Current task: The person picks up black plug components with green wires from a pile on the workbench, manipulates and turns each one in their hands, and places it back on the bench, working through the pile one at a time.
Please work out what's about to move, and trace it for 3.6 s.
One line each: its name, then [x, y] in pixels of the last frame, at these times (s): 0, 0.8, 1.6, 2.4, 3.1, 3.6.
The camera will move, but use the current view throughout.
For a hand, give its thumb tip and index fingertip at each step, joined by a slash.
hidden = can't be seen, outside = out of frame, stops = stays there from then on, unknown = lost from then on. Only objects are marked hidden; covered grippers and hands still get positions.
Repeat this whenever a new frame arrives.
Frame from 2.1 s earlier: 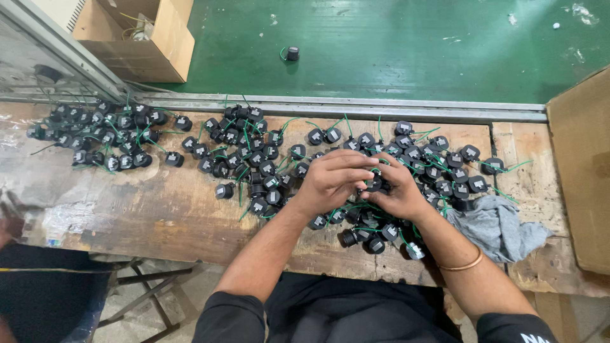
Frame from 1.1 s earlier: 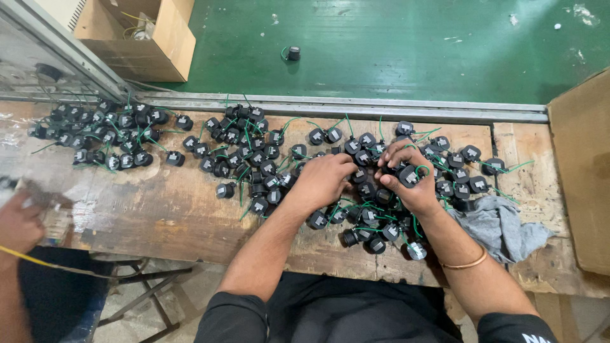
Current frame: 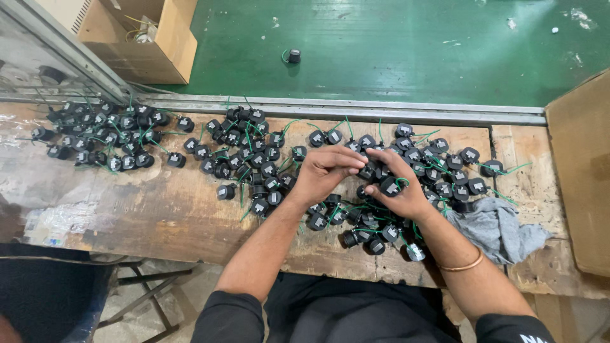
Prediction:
bunch of black plugs with green wires: [386, 182] [387, 183] [389, 181] [416, 154] [391, 177] [404, 166]
left hand: [357, 170]/[361, 164] [360, 171]/[369, 168] [368, 171]/[361, 161] [359, 203]/[367, 189] [370, 178]/[368, 166] [364, 175]/[368, 166]
right hand: [366, 188]/[371, 153] [367, 194]/[378, 171] [371, 186]/[383, 165] [424, 161]/[418, 136] [378, 193]/[377, 160] [393, 176]/[399, 151]

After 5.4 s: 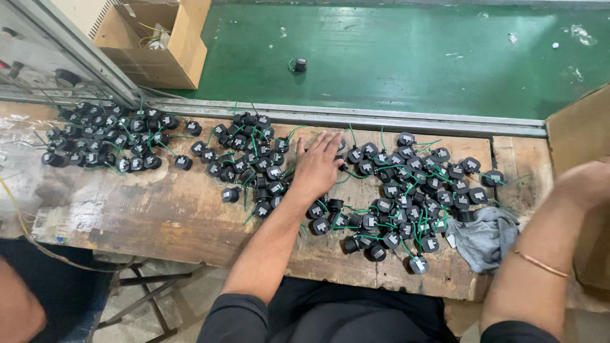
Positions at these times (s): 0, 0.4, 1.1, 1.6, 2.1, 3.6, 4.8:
bunch of black plugs with green wires: hidden hidden [377, 183] [367, 195] [373, 193] [374, 185] [460, 221]
left hand: [341, 160]/[340, 131] [339, 153]/[340, 144] [363, 182]/[366, 171] [371, 196]/[362, 178] [363, 183]/[356, 164] [370, 187]/[359, 177] [352, 195]/[337, 149]
right hand: [584, 128]/outside [378, 182]/[379, 146] [370, 197]/[377, 174] [362, 212]/[368, 183] [363, 207]/[376, 181] [363, 191]/[370, 174] [424, 232]/[476, 186]

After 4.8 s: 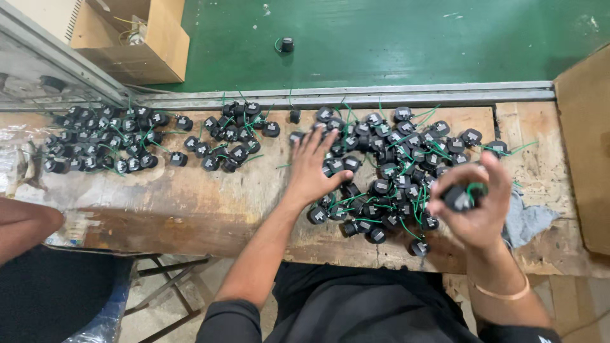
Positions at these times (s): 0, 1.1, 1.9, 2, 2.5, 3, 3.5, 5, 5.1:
bunch of black plugs with green wires: [458, 198] [328, 244] [343, 260] [345, 260] [340, 257] [331, 250] [336, 255] [324, 256] [329, 260]
cluster of black plugs with green wires: [109, 138] [109, 138] [124, 135] [125, 134] [137, 135] [257, 147] [286, 161] [267, 163] [265, 163]
cluster of black plugs with green wires: [232, 138] [316, 128] [331, 137] [331, 137] [331, 137] hidden hidden hidden hidden
left hand: [352, 176]/[334, 131] [326, 141]/[302, 103] [78, 97]/[42, 99] [83, 93]/[47, 95] [120, 108]/[103, 101] [269, 133]/[252, 111] [91, 127]/[60, 127] [218, 152]/[233, 126] [222, 150]/[225, 131]
right hand: [423, 211]/[474, 161] [321, 253]/[310, 244] [339, 270]/[325, 262] [340, 270]/[327, 262] [332, 268]/[323, 261] [327, 263]/[316, 254] [329, 266]/[319, 259] [315, 268]/[310, 265] [324, 273]/[317, 271]

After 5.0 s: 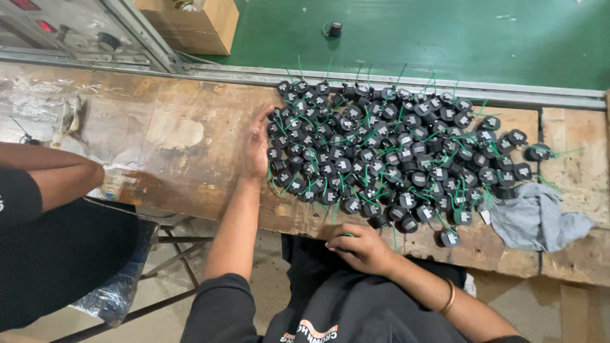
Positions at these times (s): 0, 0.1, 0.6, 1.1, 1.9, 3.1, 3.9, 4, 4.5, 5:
bunch of black plugs with green wires: [345, 240] [351, 244] [465, 214] [442, 184] [436, 156] [463, 130] [519, 119] [477, 136] [439, 150] [464, 136]
left hand: [256, 124]/[271, 102] [260, 124]/[263, 106] [353, 162]/[357, 143] [388, 235]/[396, 226] [394, 166]/[410, 170] [435, 138]/[417, 117] [409, 138]/[411, 129] [421, 132]/[428, 121] [414, 128]/[419, 126] [431, 125]/[417, 112]
right hand: [335, 251]/[331, 247] [344, 256]/[338, 253] [451, 231]/[451, 201] [447, 204]/[424, 190] [436, 189]/[412, 144] [439, 153]/[457, 119] [473, 140]/[485, 101] [442, 163]/[441, 115] [410, 172]/[407, 131] [426, 144]/[439, 108]

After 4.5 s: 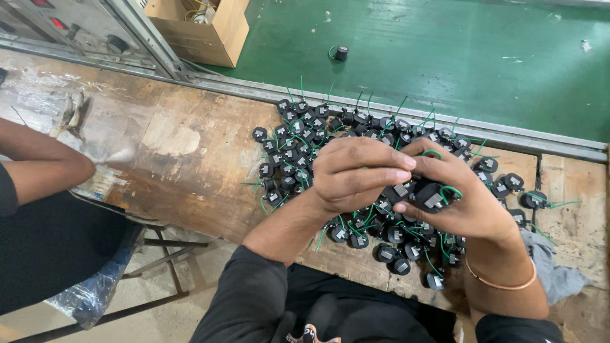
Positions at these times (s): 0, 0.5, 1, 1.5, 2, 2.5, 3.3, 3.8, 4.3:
bunch of black plugs with green wires: [427, 192] [454, 182] [520, 173] [565, 130] [408, 164] [427, 156] hidden hidden hidden
left hand: [402, 169]/[405, 170] [420, 168]/[406, 153] [403, 167]/[398, 148] [392, 171]/[397, 167] [383, 134]/[400, 123] [399, 161]/[408, 141] [361, 171]/[371, 145] [356, 167]/[358, 164] [389, 157]/[391, 151]
right hand: [396, 211]/[396, 169] [415, 184]/[431, 150] [470, 177]/[500, 143] [590, 145]/[589, 121] [401, 173]/[404, 135] [428, 160]/[422, 133] unknown

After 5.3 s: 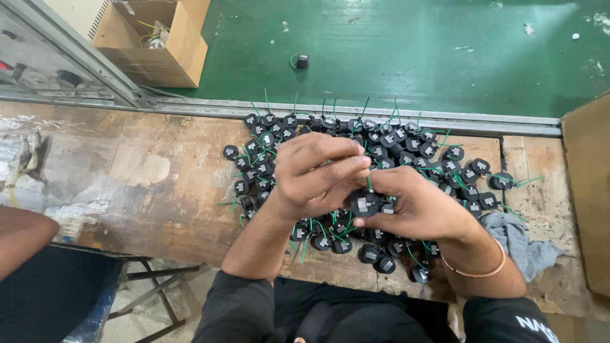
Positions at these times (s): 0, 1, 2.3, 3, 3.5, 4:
bunch of black plugs with green wires: [366, 203] [428, 157] [378, 182] [445, 153] [406, 151] [400, 156]
left hand: [369, 172]/[365, 161] [344, 186]/[347, 171] [378, 181]/[360, 166] [335, 167]/[340, 154] [350, 153]/[363, 146] [381, 168]/[371, 151]
right hand: [360, 225]/[354, 194] [408, 164]/[413, 117] [383, 198]/[366, 165] [420, 161]/[408, 135] [382, 193]/[380, 137] [376, 179]/[386, 151]

